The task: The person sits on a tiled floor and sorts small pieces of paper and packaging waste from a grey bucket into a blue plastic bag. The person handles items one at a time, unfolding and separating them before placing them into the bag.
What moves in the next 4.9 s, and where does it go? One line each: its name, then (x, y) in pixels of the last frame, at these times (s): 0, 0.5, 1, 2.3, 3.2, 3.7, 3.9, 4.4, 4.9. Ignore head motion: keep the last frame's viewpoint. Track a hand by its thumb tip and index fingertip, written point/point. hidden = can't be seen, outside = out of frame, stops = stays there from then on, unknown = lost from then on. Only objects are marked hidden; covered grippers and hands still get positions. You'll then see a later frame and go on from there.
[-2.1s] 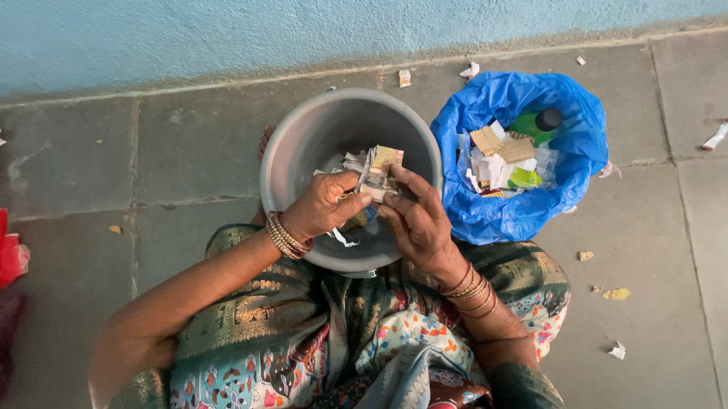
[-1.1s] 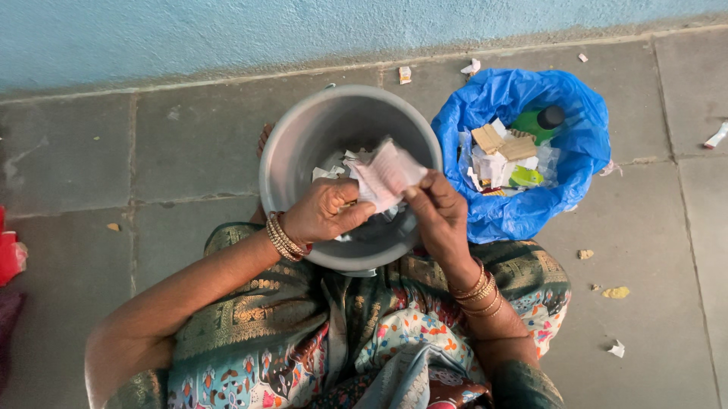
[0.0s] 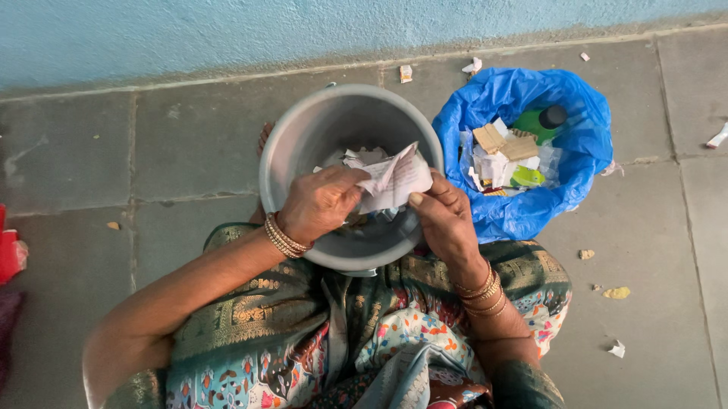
pink printed paper packet: (394, 180) (385, 169) (402, 165) (558, 165) stops
yellow and white paper scrap: hidden hidden hidden (382, 192) (525, 153) (506, 144) stops
left hand: (363, 187)/(363, 175) (337, 163)/(327, 182) (372, 187)/(365, 183) (375, 169)/(400, 169) (369, 172)/(390, 161) (385, 184)/(385, 158) (383, 183)/(386, 159) (377, 173)/(381, 146) (368, 189)/(398, 169)
right hand: (418, 199)/(407, 182) (437, 183)/(432, 180) (455, 197)/(415, 183) (399, 230)/(385, 211) (518, 177)/(529, 152) (387, 231)/(389, 201) (394, 228)/(389, 208) (545, 173)/(560, 154) (528, 175)/(537, 157)

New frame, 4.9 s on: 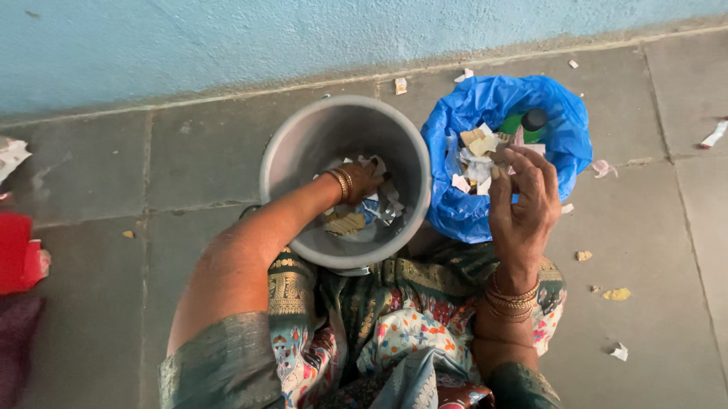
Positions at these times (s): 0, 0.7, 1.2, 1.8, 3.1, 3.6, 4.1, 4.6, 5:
pale lilac paper piece: hidden hidden (364, 167) (374, 205) (501, 156) stops
small printed paper scrap: hidden hidden hidden hidden (380, 205) (486, 164) (461, 164) stops
white paper piece: hidden hidden hidden hidden hidden (383, 189) (426, 182) (481, 155) (481, 155)
left hand: (365, 193)/(392, 174) (350, 203)/(366, 194) (375, 172)/(372, 161) (388, 210)/(381, 198) (376, 199)/(380, 188) (368, 191)/(368, 164) (372, 189)/(374, 162) (343, 190)/(354, 166) (330, 206)/(347, 184)
right hand: (502, 170)/(508, 153) (486, 172)/(489, 158) (425, 192)/(423, 177) (391, 208)/(392, 184) (393, 229)/(392, 194) (484, 177)/(490, 160) (443, 195)/(438, 181) (493, 175)/(506, 154) (494, 176)/(508, 153)

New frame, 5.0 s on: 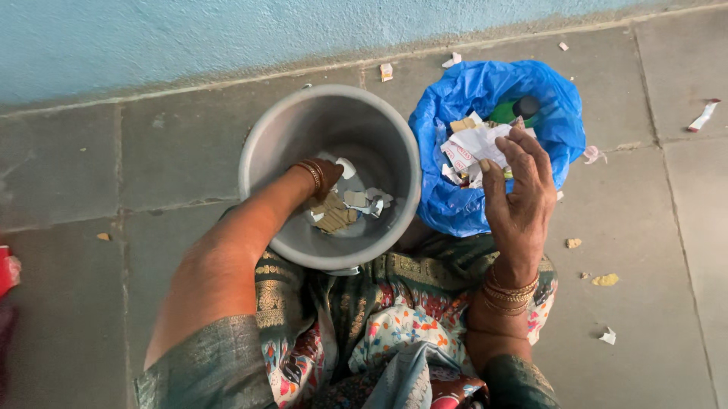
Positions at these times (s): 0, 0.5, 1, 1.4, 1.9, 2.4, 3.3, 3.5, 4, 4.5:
torn brown cardboard with white backing: (332, 214) (332, 214) (361, 172) (353, 159) (371, 178) (382, 178) (470, 152) (460, 153) stops
white paper label: hidden hidden hidden (347, 191) (359, 209) (353, 204) (362, 190) (367, 195) (404, 187) (465, 166)
small white card scrap: hidden hidden hidden hidden hidden hidden (337, 183) (343, 189) (358, 203) (365, 212)
left hand: (318, 198)/(335, 174) (314, 217)/(319, 209) (354, 180)/(351, 181) (350, 177)/(355, 171) (363, 201)/(362, 196) (356, 196)/(354, 196) (352, 190)/(351, 191) (356, 196)/(355, 196) (358, 198)/(367, 194) (371, 214)/(369, 156)
right hand: (488, 165)/(502, 141) (485, 164)/(496, 141) (451, 171)/(455, 150) (410, 180)/(409, 162) (393, 189)/(396, 160) (411, 179)/(409, 169) (494, 152)/(499, 146) (438, 176)/(439, 159) (424, 182)/(421, 172) (377, 211)/(376, 185)

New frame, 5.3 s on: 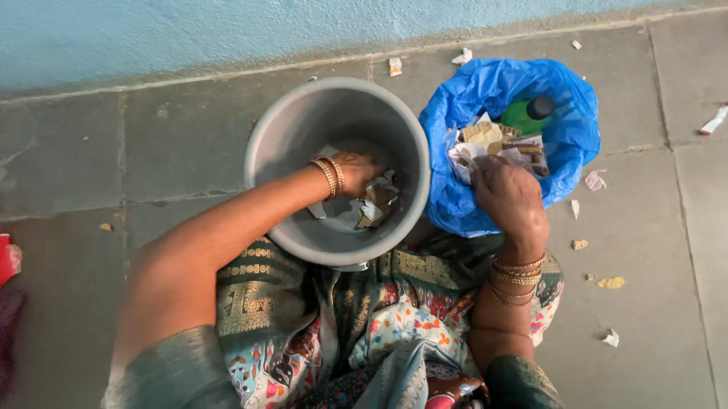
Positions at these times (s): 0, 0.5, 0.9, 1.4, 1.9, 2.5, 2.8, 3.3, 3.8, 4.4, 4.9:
corrugated cardboard piece: hidden hidden hidden hidden hidden (364, 180) (385, 177) (462, 147) (473, 146) stops
folded white paper scrap: hidden hidden hidden hidden (346, 167) (359, 182) (366, 181) (365, 179) (365, 196) (411, 163) (448, 154)
blue plastic wrapper scrap: hidden hidden hidden hidden (357, 203) (370, 221) stops
left hand: (366, 196)/(382, 171) (356, 223)/(391, 204) (361, 218)/(364, 217) (354, 195)/(367, 196) (359, 184)/(364, 176) (370, 198)/(375, 187) (368, 199)/(373, 194) (370, 198)/(363, 201) (373, 209)/(373, 202) (369, 205)/(375, 193) (370, 213)/(378, 205)
right hand: (474, 168)/(478, 165) (489, 166)/(499, 143) (481, 166)/(491, 144) (467, 168)/(474, 144) (410, 187)/(402, 173) (378, 204)/(383, 181) (403, 184)/(400, 184) (485, 155)/(488, 144) (389, 210)/(378, 191) (427, 185)/(421, 171) (473, 163)/(476, 141)

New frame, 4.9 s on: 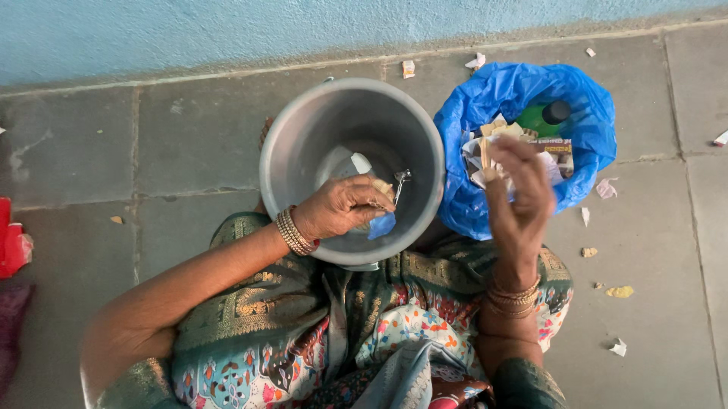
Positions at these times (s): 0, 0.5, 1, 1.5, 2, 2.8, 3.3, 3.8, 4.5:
folded white paper scrap: (463, 162) (502, 154) (502, 154) (502, 154) (502, 154) (502, 154) (502, 154) hidden hidden
blue plastic wrapper scrap: (381, 225) (384, 231) (379, 214) (382, 206) (383, 203) (486, 163) stops
silver foil scrap: (402, 183) (399, 190) (520, 148) (516, 149) (516, 149) (516, 149) (516, 149) hidden hidden
small corrugated cardboard scrap: (381, 190) (385, 195) (373, 178) (366, 171) (367, 172) (379, 189) (408, 179) (511, 153) (511, 153)
small tan cardboard scrap: hidden hidden hidden hidden hidden hidden (377, 184) (378, 186) (456, 182)
left hand: (382, 218)/(390, 210) (385, 222)/(394, 215) (379, 201)/(383, 194) (375, 190)/(381, 182) (375, 188)/(382, 181) (381, 205)/(388, 199) (379, 211)/(386, 206) (380, 208)/(391, 165) (374, 203)/(389, 166)
right hand: (488, 172)/(492, 150) (412, 196)/(408, 183) (529, 155)/(533, 148) (405, 211)/(409, 185) (393, 212)/(401, 206) (417, 219)/(405, 204) (421, 208)/(412, 194) (466, 187)/(463, 164) (462, 179)/(462, 175)

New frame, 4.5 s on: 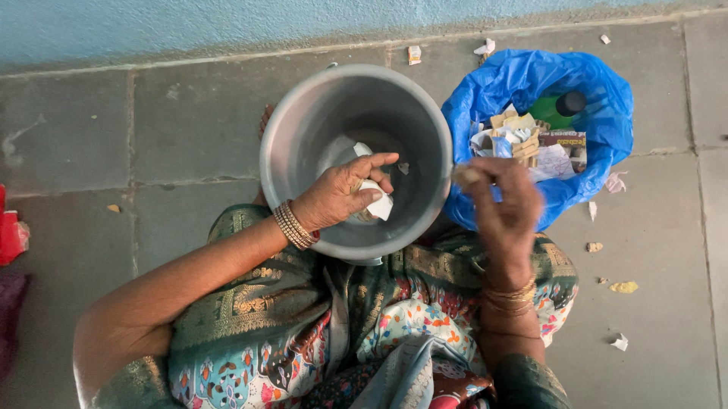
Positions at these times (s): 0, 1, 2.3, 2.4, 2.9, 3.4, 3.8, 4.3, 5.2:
small tan cardboard scrap: (465, 176) (531, 169) stops
small white paper scrap: (378, 202) (424, 172) hidden hidden hidden hidden hidden hidden hidden
left hand: (378, 196)/(394, 157) (370, 191)/(393, 148) (390, 140)/(385, 129) (395, 147)/(387, 143) (378, 218)/(386, 202) (350, 217)/(357, 205) (322, 211)/(325, 192) (338, 224)/(341, 223) (341, 229)/(350, 230)
right hand: (472, 173)/(473, 169) (437, 186)/(440, 172) (522, 169)/(536, 145) (524, 169)/(539, 147) (498, 176)/(512, 149) (491, 176)/(502, 147) (493, 174)/(507, 144) (489, 172)/(502, 144) (437, 196)/(440, 169)

